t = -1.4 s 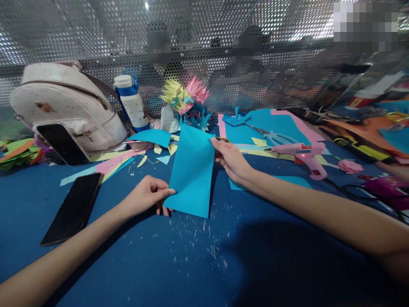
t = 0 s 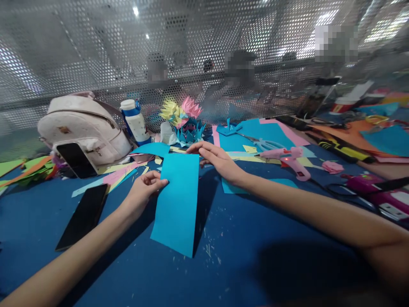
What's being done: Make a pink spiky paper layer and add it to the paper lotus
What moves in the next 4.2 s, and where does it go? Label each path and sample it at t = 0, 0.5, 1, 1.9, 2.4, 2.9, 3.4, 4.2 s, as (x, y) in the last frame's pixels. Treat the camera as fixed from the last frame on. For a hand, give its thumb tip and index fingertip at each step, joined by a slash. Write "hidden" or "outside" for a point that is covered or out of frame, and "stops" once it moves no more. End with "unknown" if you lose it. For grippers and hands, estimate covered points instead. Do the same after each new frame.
creased blue paper sheet: (178, 200) (181, 203) (189, 234) (194, 250) (194, 213) (188, 225) (192, 226) (173, 210)
left hand: (170, 180)/(160, 181) (166, 176)/(158, 182) (176, 189)/(172, 182) (185, 202)/(184, 203) (173, 194)/(180, 182) (172, 191)/(174, 173) (172, 197)/(183, 189) (211, 288)/(218, 235)
right hand: (197, 149)/(189, 153) (196, 149)/(203, 155) (195, 183)/(196, 181) (191, 203)/(188, 204) (198, 162)/(190, 159) (205, 189)/(201, 191) (219, 191)/(218, 195) (188, 178)/(187, 177)

